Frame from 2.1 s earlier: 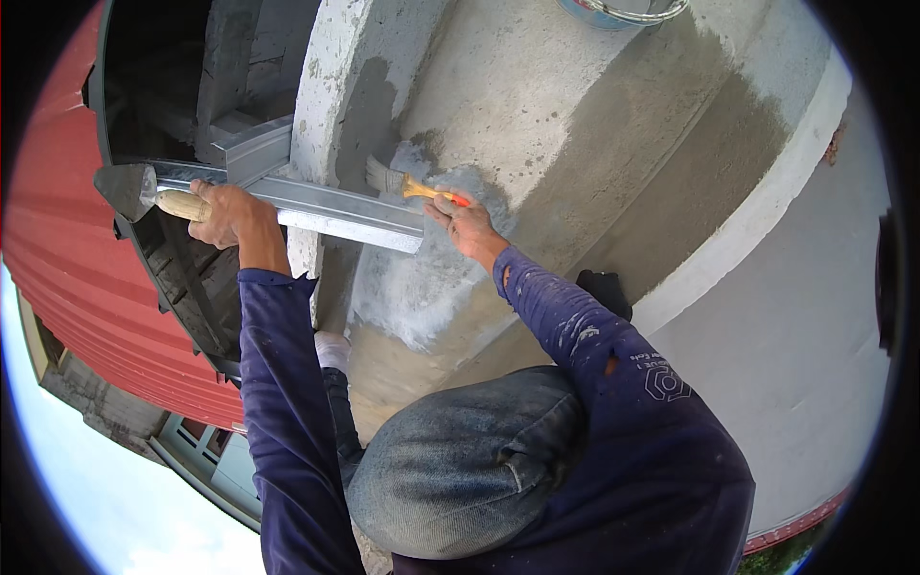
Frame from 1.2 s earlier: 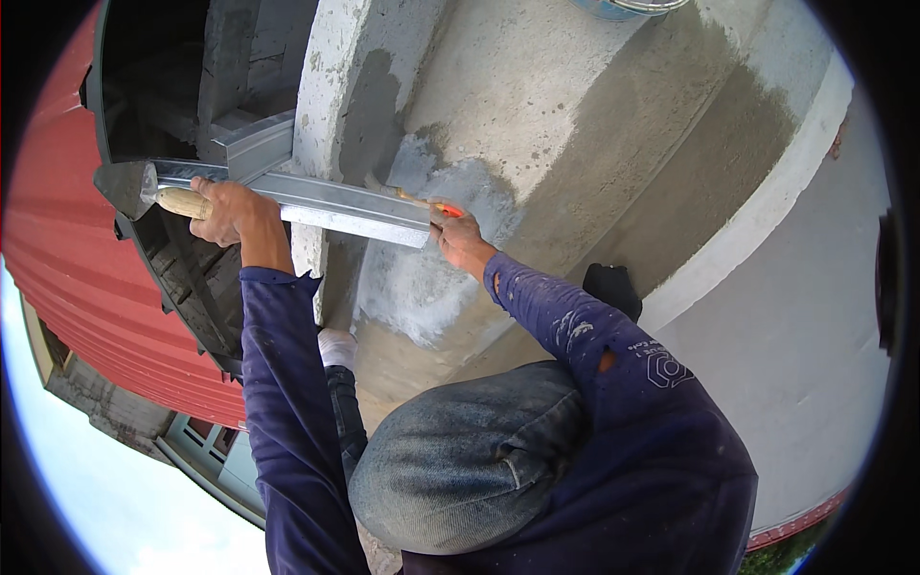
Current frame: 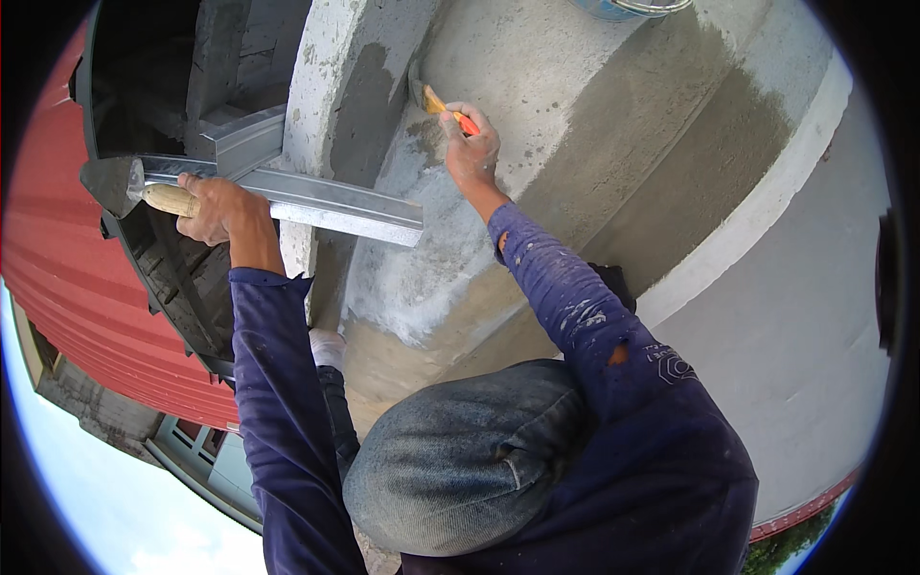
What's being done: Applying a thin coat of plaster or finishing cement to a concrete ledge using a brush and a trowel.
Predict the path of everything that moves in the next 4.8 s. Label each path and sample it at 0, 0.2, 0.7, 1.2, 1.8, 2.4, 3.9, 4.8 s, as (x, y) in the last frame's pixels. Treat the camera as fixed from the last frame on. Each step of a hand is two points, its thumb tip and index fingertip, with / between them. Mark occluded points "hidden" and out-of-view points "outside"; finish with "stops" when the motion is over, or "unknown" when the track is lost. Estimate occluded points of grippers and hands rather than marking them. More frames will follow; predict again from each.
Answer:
wooden-handled trowel: (134, 190) (140, 181) (143, 180) (148, 177) (146, 179) (146, 176) (142, 175) (138, 177)
yellow and orange paintbrush: (436, 103) (450, 76) outside outside outside outside (438, 145) (432, 157)
left hand: (186, 174)/(195, 208) (195, 166)/(203, 201) (196, 164)/(206, 192) (202, 155)/(215, 184) (201, 158)/(214, 186) (201, 159)/(212, 186) (197, 162)/(204, 193) (195, 162)/(201, 195)
right hand: (444, 117)/(450, 110) (416, 220)/(413, 211) outside outside outside outside (453, 153)/(458, 147) (450, 161)/(452, 156)

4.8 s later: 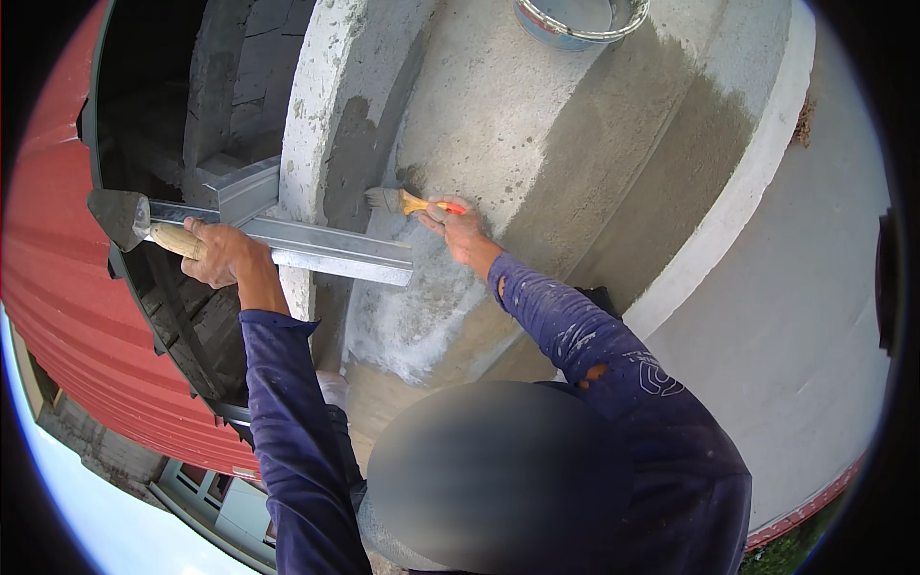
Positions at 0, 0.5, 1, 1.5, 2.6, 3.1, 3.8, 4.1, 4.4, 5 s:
yellow and orange paintbrush: (411, 203) (413, 132) (423, 101) (416, 126) (391, 192) (450, 44) (408, 211) (410, 94) (416, 64) (422, 153)
right hand: (428, 205)/(430, 200) (419, 142)/(427, 137) (459, 117)/(446, 119) (441, 123)/(441, 124) (400, 202)/(403, 196) (457, 32)/(465, 29) (429, 226)/(419, 221) (428, 99)/(430, 96) (436, 70)/(441, 61) (440, 136)/(440, 140)

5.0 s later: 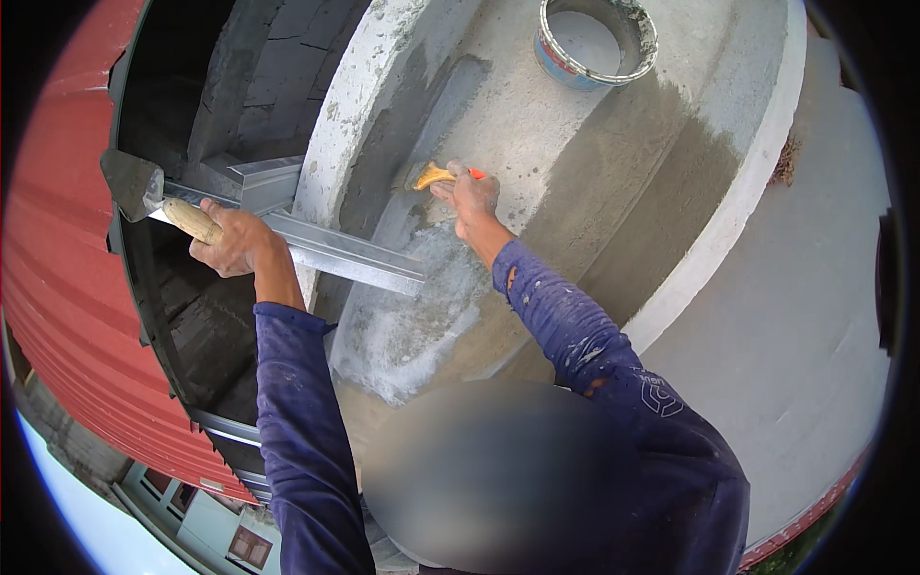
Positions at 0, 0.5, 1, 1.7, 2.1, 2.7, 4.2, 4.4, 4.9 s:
yellow and orange paintbrush: (433, 174) (440, 102) (436, 108) (475, 65) (424, 175) (444, 142) (459, 99) (440, 75) (465, 74)
right hand: (453, 159)/(450, 164) (466, 113)/(470, 116) (464, 119)/(458, 119) (497, 82)/(494, 81) (442, 174)/(445, 172) (451, 143)/(454, 140) (484, 105)/(481, 102) (460, 75)/(461, 73) (489, 75)/(487, 70)

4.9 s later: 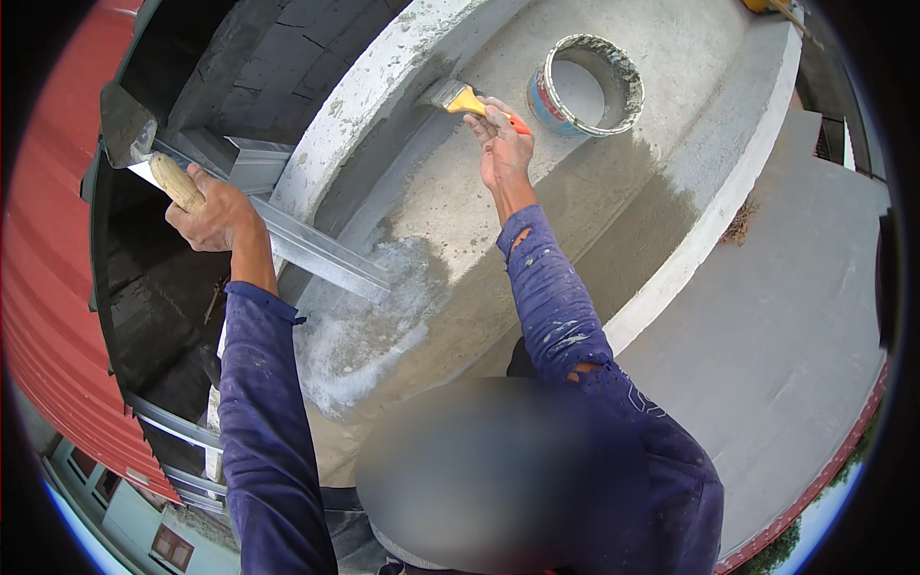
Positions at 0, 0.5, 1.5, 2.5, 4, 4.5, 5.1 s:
wooden-handled trowel: (141, 148) (137, 151) (139, 147) (138, 149) (140, 149) (145, 150) (187, 170)
yellow and orange paintbrush: (466, 101) (591, 77) (484, 97) (424, 160) (369, 227) (433, 151) (371, 225)
right hand: (488, 107)/(486, 101) (599, 79)/(601, 74) (506, 101)/(505, 98) (440, 177)/(443, 168) (400, 227)/(398, 219) (444, 161)/(446, 154) (359, 234)/(359, 231)

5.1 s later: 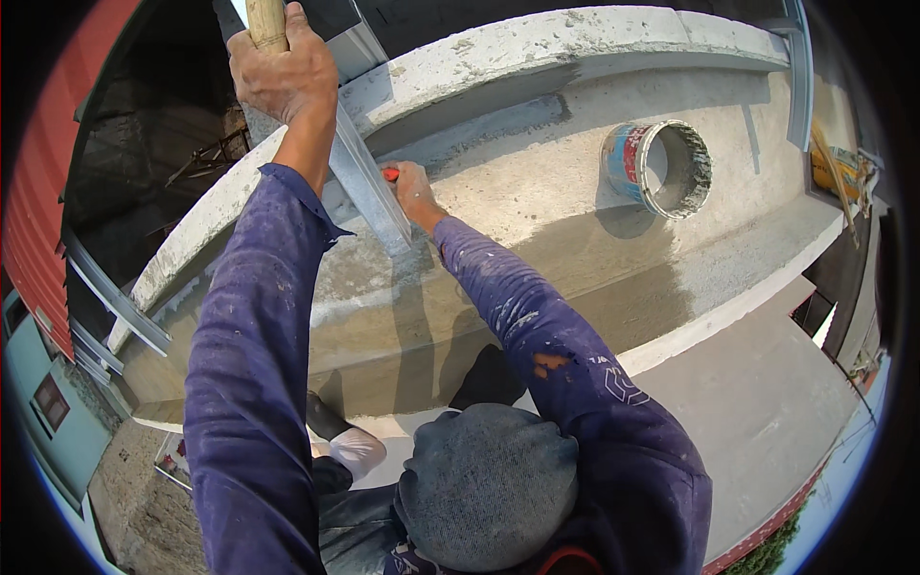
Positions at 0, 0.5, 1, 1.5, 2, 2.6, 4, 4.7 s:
wooden-handled trowel: (263, 14) (259, 42) (264, 43) (253, 36) (254, 32) hidden hidden (208, 17)
yellow and orange paintbrush: (390, 172) (565, 101) (406, 176) (394, 179) (539, 109) (503, 149) (783, 219) (706, 116)
left hand: (293, 7)/(256, 40) (291, 9)/(249, 44) (290, 7)/(247, 44) outside/(249, 38) outside/(250, 35) unknown
right hand: (375, 175)/(374, 172) (565, 98)/(572, 97) (415, 185)/(415, 178) (392, 182)/(391, 180) (543, 103)/(550, 104) (507, 180)/(505, 169) (840, 240)/(814, 225) (684, 137)/(692, 107)

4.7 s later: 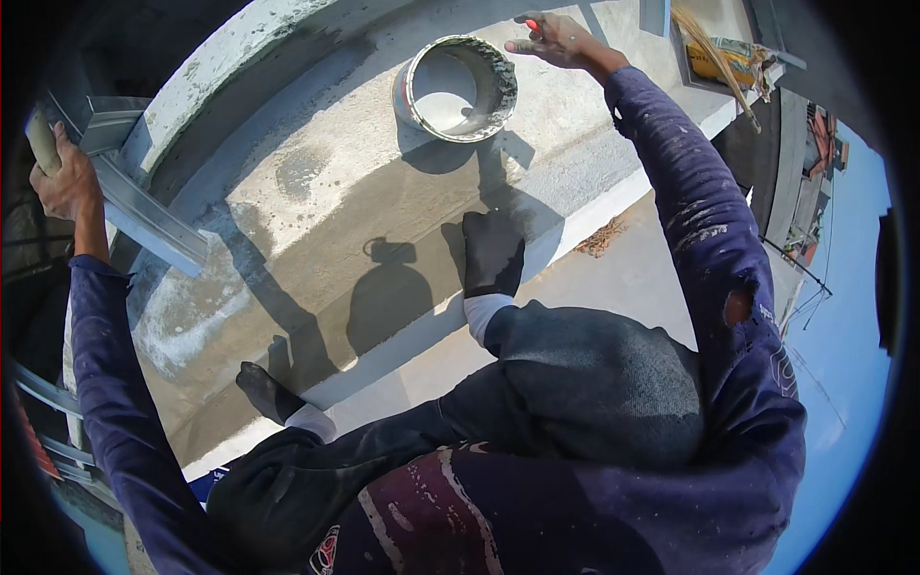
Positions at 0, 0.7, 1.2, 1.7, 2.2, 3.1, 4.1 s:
wooden-handled trowel: hidden hidden hidden hidden hidden (251, 179) (304, 260)
yellow and orange paintbrush: (533, 26) (597, 89) (597, 102) (702, 76) outside (545, 30) (556, 39)
blue plastic bucket: (456, 91) (504, 52) (560, 20) stops
left hand: (67, 122)/(58, 154) (60, 138)/(51, 172) (60, 137)/(52, 168) (75, 113)/(68, 147) (75, 110)/(63, 144) (302, 239)/(284, 258) (347, 304)/(338, 321)
right hand: (503, 54)/(519, 20) (553, 55)/(554, 59) (595, 48)/(590, 54) (744, 22)/(712, 11) outside (554, 37)/(552, 32) (559, 28)/(563, 32)

